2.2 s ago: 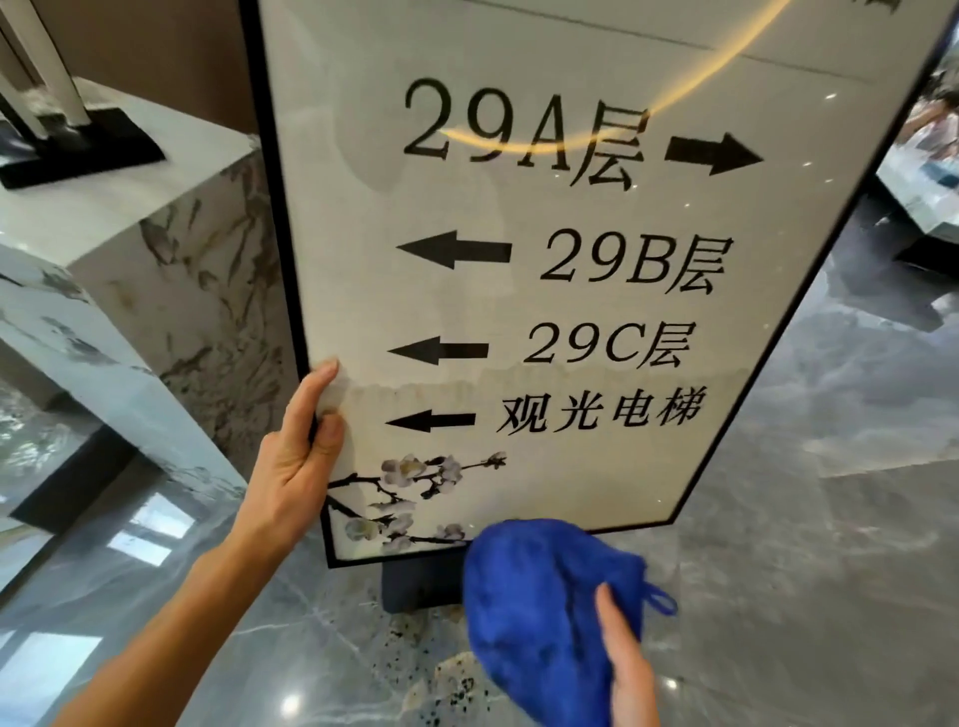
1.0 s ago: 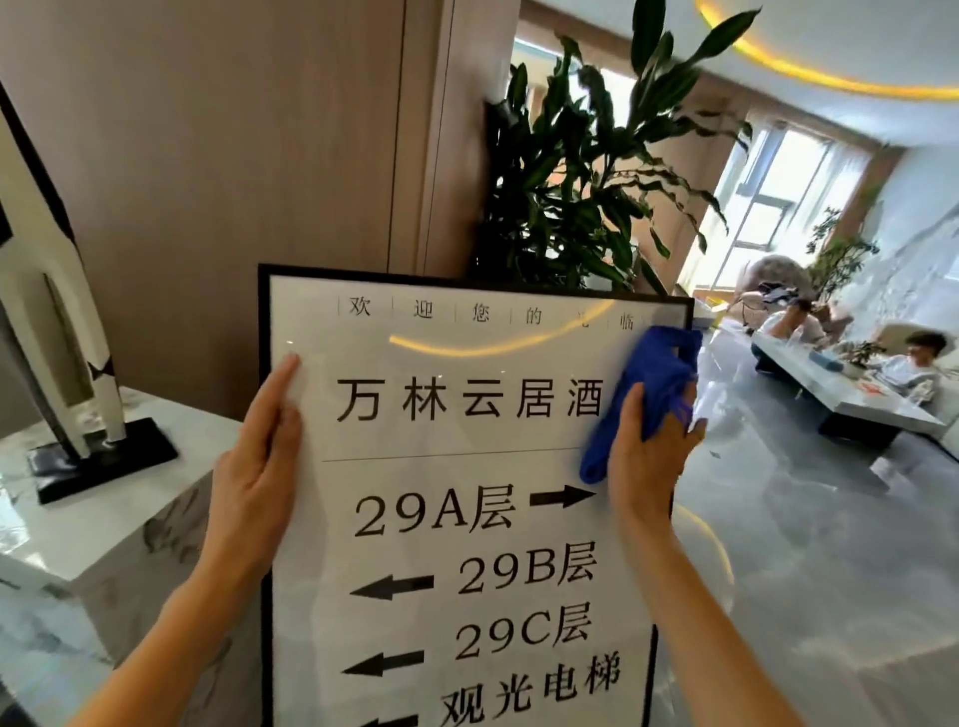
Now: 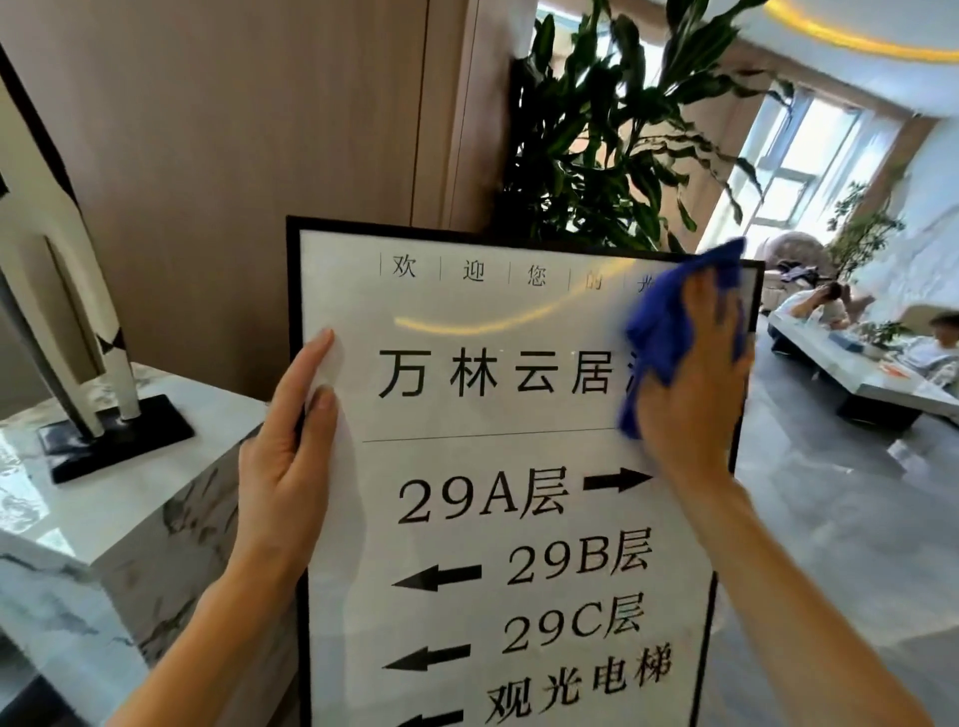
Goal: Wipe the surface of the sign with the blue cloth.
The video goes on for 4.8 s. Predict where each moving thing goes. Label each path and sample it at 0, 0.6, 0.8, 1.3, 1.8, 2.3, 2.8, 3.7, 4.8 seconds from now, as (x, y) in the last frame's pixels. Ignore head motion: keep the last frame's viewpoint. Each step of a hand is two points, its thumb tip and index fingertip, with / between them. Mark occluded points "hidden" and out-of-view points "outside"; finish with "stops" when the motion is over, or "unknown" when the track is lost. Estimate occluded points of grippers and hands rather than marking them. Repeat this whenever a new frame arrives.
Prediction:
blue cloth: (682, 322) (528, 428) (411, 508) (695, 451) (548, 497) (530, 564) (671, 527) (670, 597) (659, 675)
left hand: (324, 399)/(320, 343) (316, 457)/(312, 408) (312, 454)/(311, 404) (319, 541)/(318, 491) (313, 554)/(312, 506) (321, 558)/(320, 512) (322, 617)/(313, 563) (318, 675)/(318, 626) outside/(333, 699)
right hand: (650, 354)/(698, 274) (473, 470)/(528, 385) (368, 561)/(380, 479) (674, 474)/(708, 408) (497, 529)/(547, 459) (499, 603)/(501, 535) (639, 548)/(685, 487) (662, 619)/(674, 557) (641, 680)/(662, 631)

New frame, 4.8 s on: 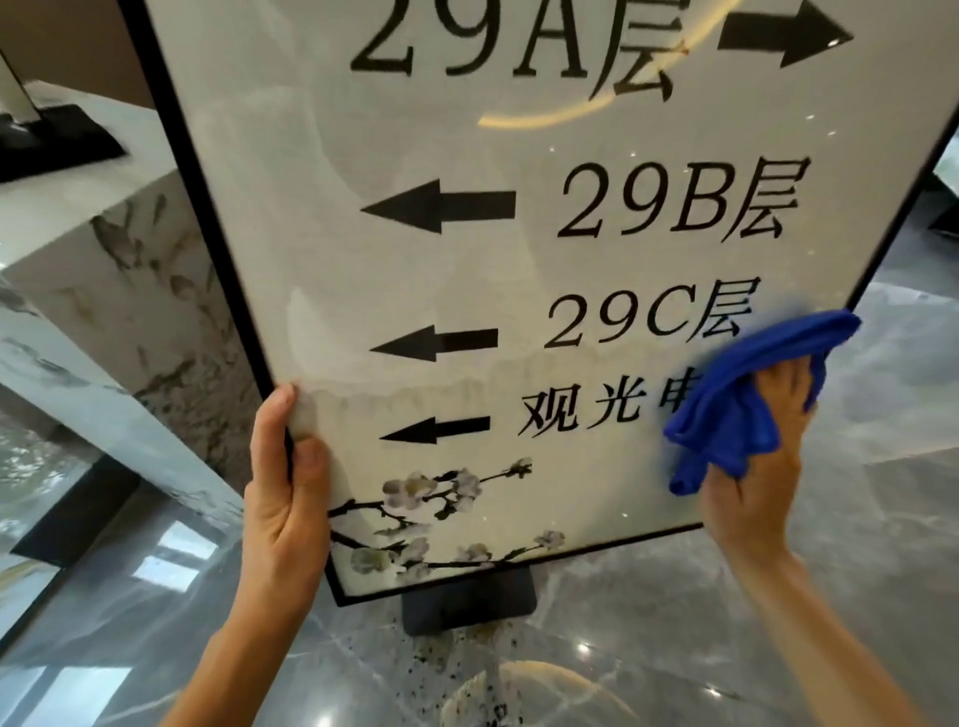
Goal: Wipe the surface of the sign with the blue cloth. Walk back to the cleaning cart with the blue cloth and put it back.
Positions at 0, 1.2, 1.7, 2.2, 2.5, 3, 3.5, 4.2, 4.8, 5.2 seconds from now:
blue cloth: (752, 393) (392, 654) (456, 657) (652, 668) (896, 513) hidden hidden hidden hidden hidden
right hand: (721, 403)/(768, 339) (411, 614)/(448, 546) unknown

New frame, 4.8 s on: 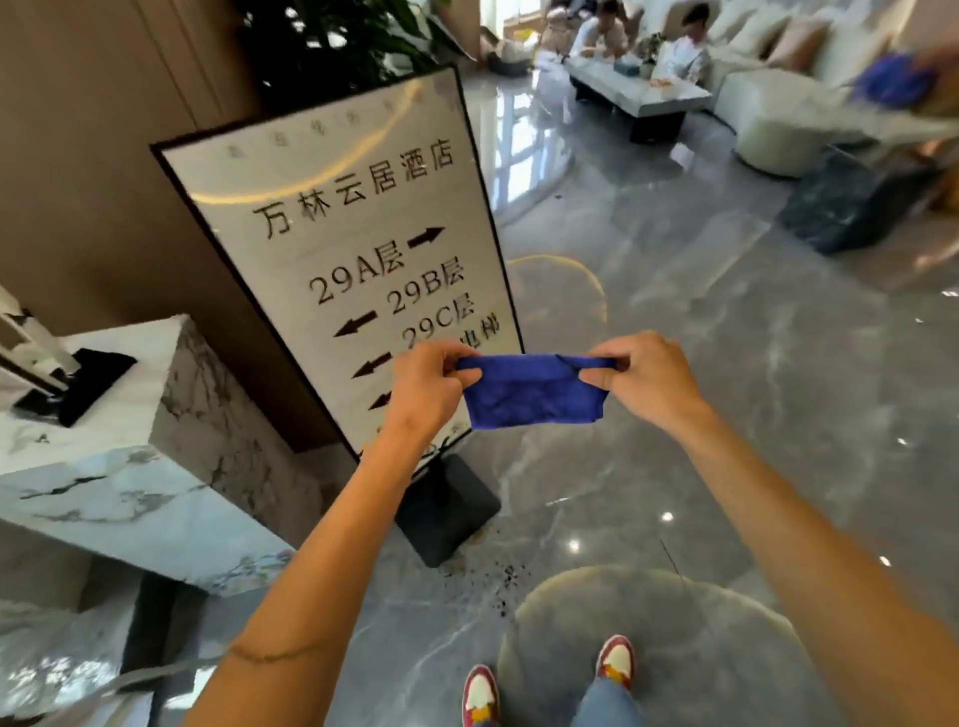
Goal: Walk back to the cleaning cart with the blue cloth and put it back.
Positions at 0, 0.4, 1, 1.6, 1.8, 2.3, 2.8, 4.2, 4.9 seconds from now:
blue cloth: (535, 390) (721, 478) outside hidden hidden hidden hidden hidden hidden
left hand: (467, 374)/(475, 361) (645, 435)/(656, 423) outside unknown
right hand: (586, 376)/(580, 366) (801, 493)/(790, 479) outside unknown

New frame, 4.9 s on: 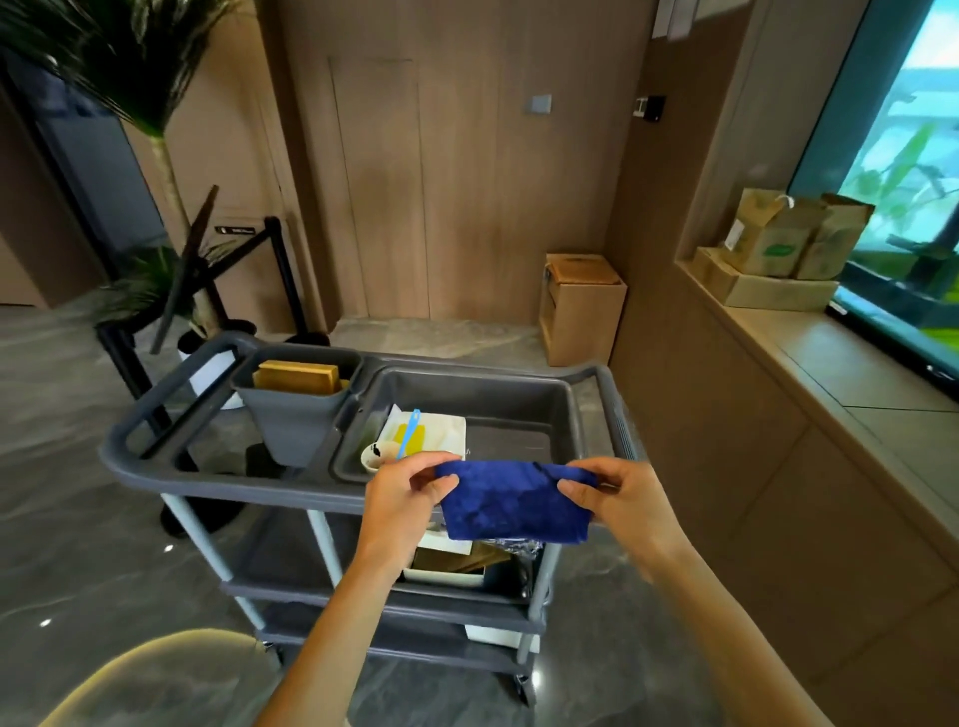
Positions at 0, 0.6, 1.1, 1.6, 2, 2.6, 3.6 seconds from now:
blue cloth: (515, 499) (511, 416) (503, 398) (506, 427) (503, 450) stops
left hand: (450, 482)/(458, 459) (462, 405)/(469, 393) (472, 391)/(475, 379) (486, 433)/(483, 408) (484, 458)/(480, 434) (489, 451)/(480, 428) (500, 451)/(496, 440)
right hand: (562, 487)/(556, 474) (544, 408)/(540, 396) (531, 398)/(531, 381) (531, 435)/(531, 410) (527, 456)/(528, 433) (531, 450)/(531, 440) (495, 450)/(516, 428)

